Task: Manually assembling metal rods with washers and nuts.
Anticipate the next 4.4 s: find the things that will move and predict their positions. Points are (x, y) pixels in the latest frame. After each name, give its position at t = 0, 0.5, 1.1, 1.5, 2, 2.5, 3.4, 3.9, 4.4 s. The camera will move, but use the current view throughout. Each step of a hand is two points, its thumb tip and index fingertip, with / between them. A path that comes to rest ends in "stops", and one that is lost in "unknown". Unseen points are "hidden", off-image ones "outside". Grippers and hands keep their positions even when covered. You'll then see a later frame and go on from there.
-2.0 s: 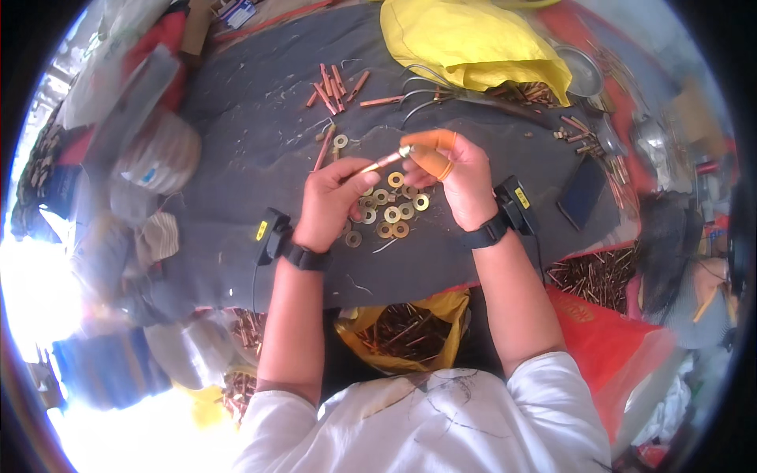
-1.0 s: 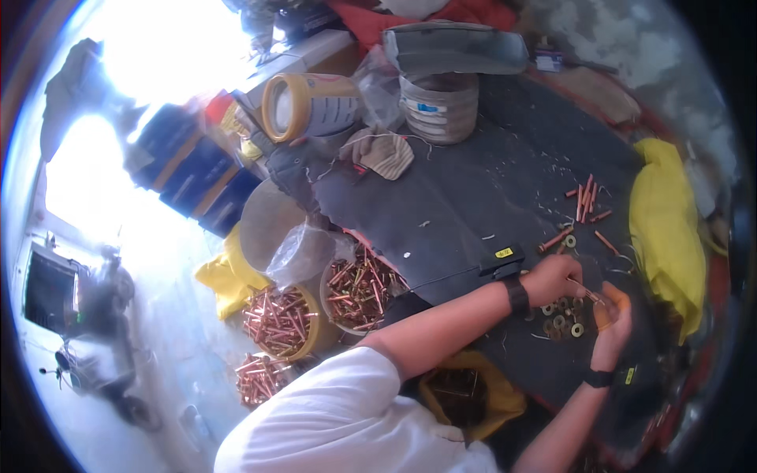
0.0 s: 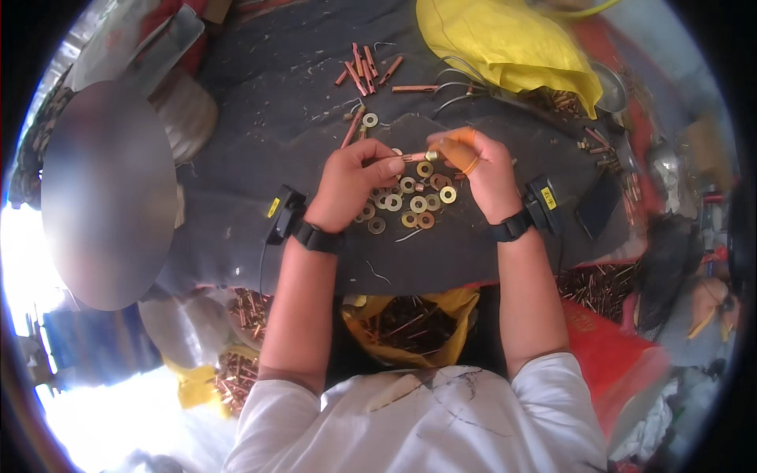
copper-colored threaded bolt: (410, 157) (397, 160) (395, 158) (383, 156) (429, 157) (368, 173) stops
left hand: (399, 163)/(398, 162) (395, 168)/(396, 156) (393, 167)/(390, 159) (387, 165)/(384, 159) (416, 179)/(409, 169) (254, 320)/(251, 317) (263, 284)/(247, 282) (264, 286)/(242, 281) (262, 298)/(259, 301)
right hand: (440, 149)/(438, 137) (437, 151)/(432, 151) (432, 164)/(435, 143) (429, 154)/(429, 142) (464, 141)/(454, 132) (449, 129)/(445, 123) (433, 145)/(430, 137) (433, 150)/(430, 142) (432, 153)/(423, 142)

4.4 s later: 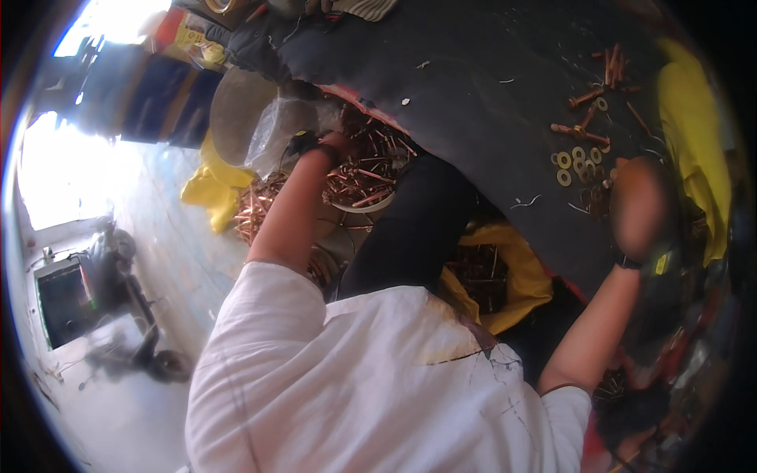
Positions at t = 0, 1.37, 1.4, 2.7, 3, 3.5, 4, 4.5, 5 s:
handful of copper-colored bolts: (351, 140) (587, 104) (587, 104) (587, 104) (587, 104) (587, 104) hidden hidden hidden
handful of copper-colored bolts: hidden hidden hidden (331, 139) (302, 132) (433, 37) (578, 99) stops
left hand: (353, 149)/(346, 149) (359, 125)/(340, 112) (353, 125)/(330, 111) (339, 146)/(329, 136) (302, 145)/(300, 143) outside (366, 192)/(367, 148) (379, 183)/(400, 144) (385, 182)/(381, 146)

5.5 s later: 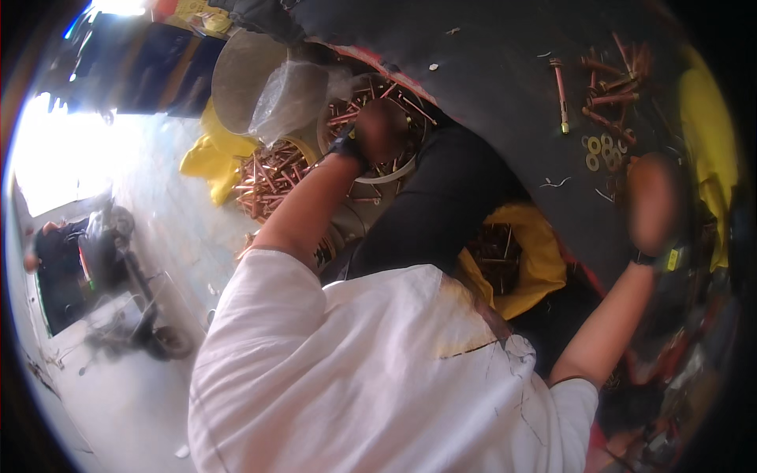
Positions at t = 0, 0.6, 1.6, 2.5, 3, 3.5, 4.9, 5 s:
handful of copper-colored bolts: (388, 123) (313, 89) (599, 108) (599, 108) (599, 108) (599, 108) hidden hidden
handful of copper-colored bolts: hidden hidden hidden (354, 151) (339, 144) (341, 106) (618, 116) (618, 116)
left hand: (389, 137)/(387, 118) (323, 110)/(319, 96) (380, 165)/(350, 135) (364, 167)/(352, 148) (345, 148)/(340, 136) (335, 109)/(329, 96) (389, 141)/(368, 124) (395, 139)/(375, 124)

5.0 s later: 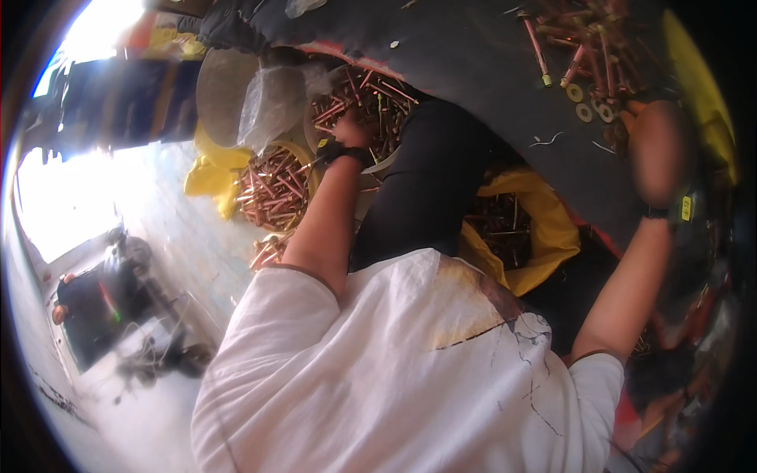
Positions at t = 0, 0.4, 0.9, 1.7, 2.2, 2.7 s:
handful of copper-colored bolts: hidden (372, 124) (309, 114) (634, 44) (602, 28) outside
left hand: (380, 126)/(358, 115) (384, 128)/(372, 117) (300, 101)/(299, 107) (611, 45)/(622, 8) (588, 79)/(610, 43) outside
right hand: (631, 115)/(634, 105) (631, 114)/(633, 102) (630, 111)/(633, 101) (632, 119)/(637, 114) (628, 124)/(635, 119) (635, 119)/(640, 120)

